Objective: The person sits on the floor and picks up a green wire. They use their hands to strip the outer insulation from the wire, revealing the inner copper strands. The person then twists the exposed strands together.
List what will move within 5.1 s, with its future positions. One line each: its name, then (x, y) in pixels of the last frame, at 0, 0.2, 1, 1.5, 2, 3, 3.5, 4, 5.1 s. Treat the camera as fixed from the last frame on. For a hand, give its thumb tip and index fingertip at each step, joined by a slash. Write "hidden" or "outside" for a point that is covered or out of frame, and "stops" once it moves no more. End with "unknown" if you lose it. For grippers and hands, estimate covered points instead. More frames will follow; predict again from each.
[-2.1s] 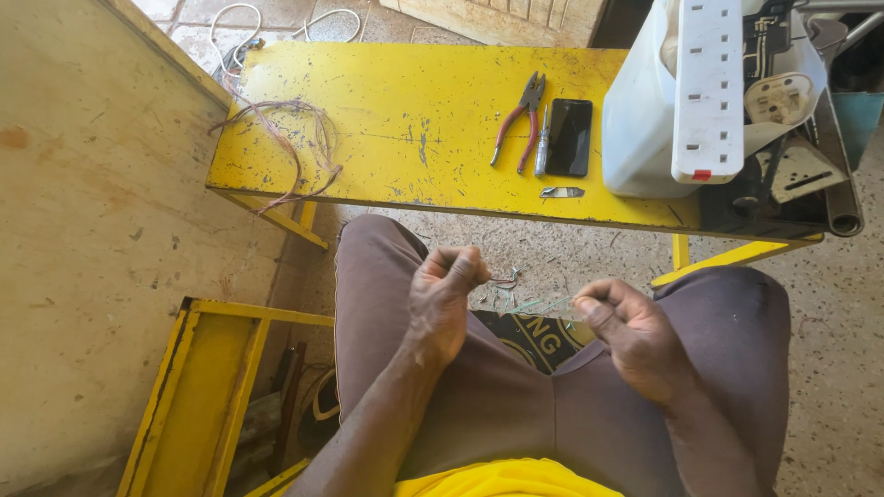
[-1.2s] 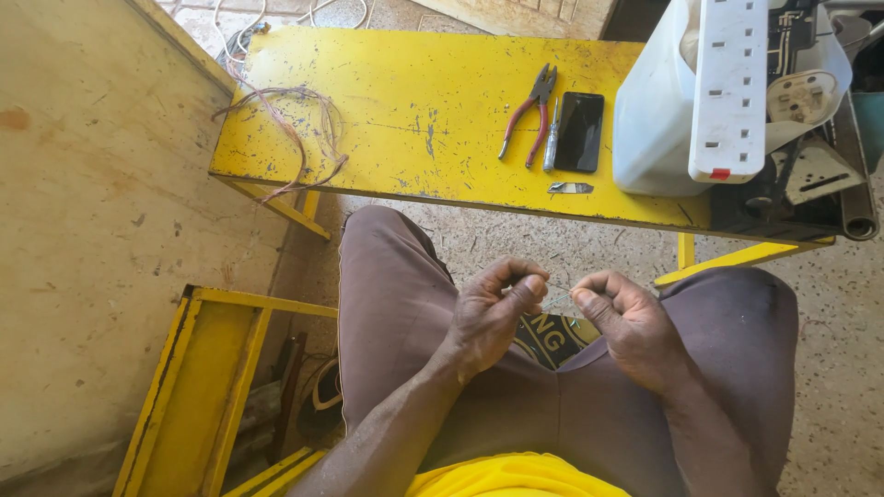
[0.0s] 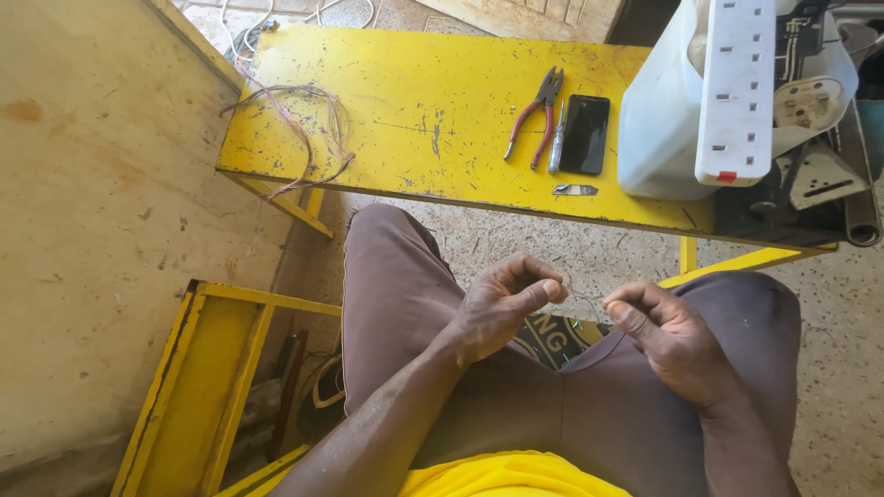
thin wire strands: (584, 297) (575, 290) (577, 318) (553, 307) (550, 301) (557, 299) (549, 298) (581, 297) (595, 306)
left hand: (554, 287)/(556, 285) (538, 275)/(544, 273) (571, 316)/(571, 327) (545, 298)/(544, 303) (547, 300)/(557, 288) (556, 304)/(553, 299) (517, 264)/(516, 268) (551, 307)/(571, 273) (581, 320)/(599, 299)
right hand: (614, 309)/(607, 310) (597, 305)/(590, 308) (646, 346)/(636, 335) (812, 373)/(791, 348) (543, 313)/(522, 295) (566, 302)/(550, 308) (580, 304)/(562, 309) (606, 305)/(587, 303) (614, 306)/(592, 303)

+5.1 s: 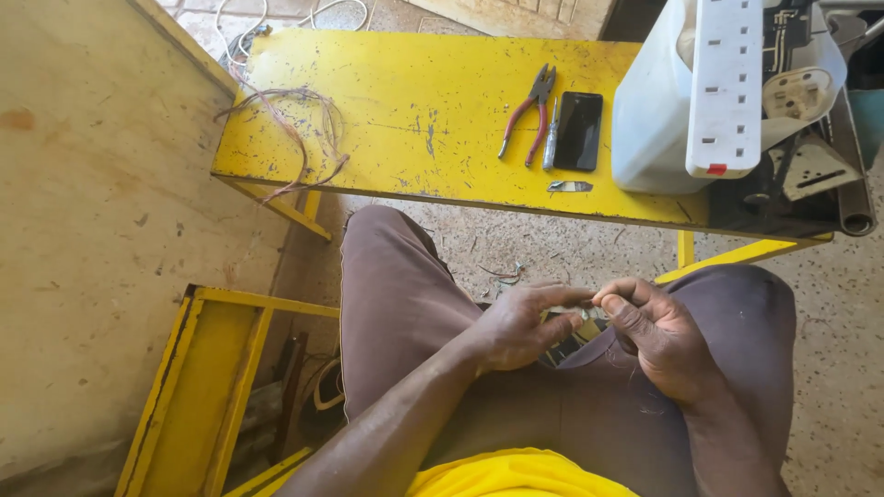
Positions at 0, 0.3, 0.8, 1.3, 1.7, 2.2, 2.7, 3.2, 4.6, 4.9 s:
thin wire strands: (591, 302) (590, 294) (561, 286) (564, 281) (580, 296) (547, 281) (564, 287) (536, 272) (549, 288) (545, 279)
left hand: (578, 317)/(596, 295) (567, 292)/(578, 291) (537, 271)/(553, 271) (490, 239)/(497, 243) (547, 294)/(562, 297) (509, 257)/(521, 250) (545, 290)/(554, 274) (521, 271)/(537, 270) (537, 293)/(548, 284) (536, 283)/(544, 278)
right hand: (611, 302)/(589, 300) (619, 295)/(599, 293) (586, 296)/(570, 295) (624, 298)/(609, 305) (608, 289)/(591, 290) (574, 290)/(561, 292) (591, 289)/(577, 289) (709, 299)/(691, 292) (563, 293)/(538, 257) (548, 290)/(519, 258)

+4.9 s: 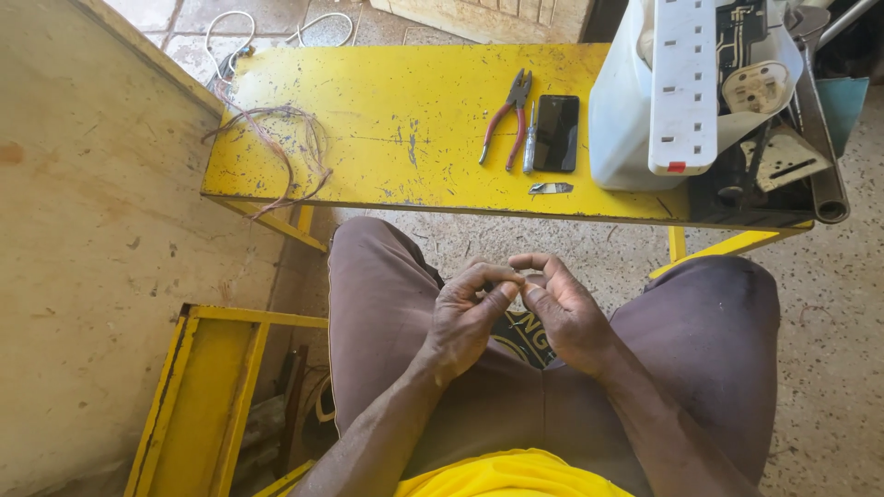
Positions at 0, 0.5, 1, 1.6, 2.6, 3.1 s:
thin wire strands: (522, 282) (508, 284) (496, 278) (522, 290) (531, 285) (524, 283)
left hand: (514, 285)/(521, 280) (499, 279)/(506, 272) (452, 243)/(466, 245) (529, 295)/(523, 281) (527, 286)/(529, 279) (491, 261)/(501, 262)
right hand: (524, 292)/(496, 262) (516, 289)/(506, 279) (538, 296)/(526, 291) (529, 301)/(516, 293) (547, 293)/(532, 287) (554, 288)/(538, 282)

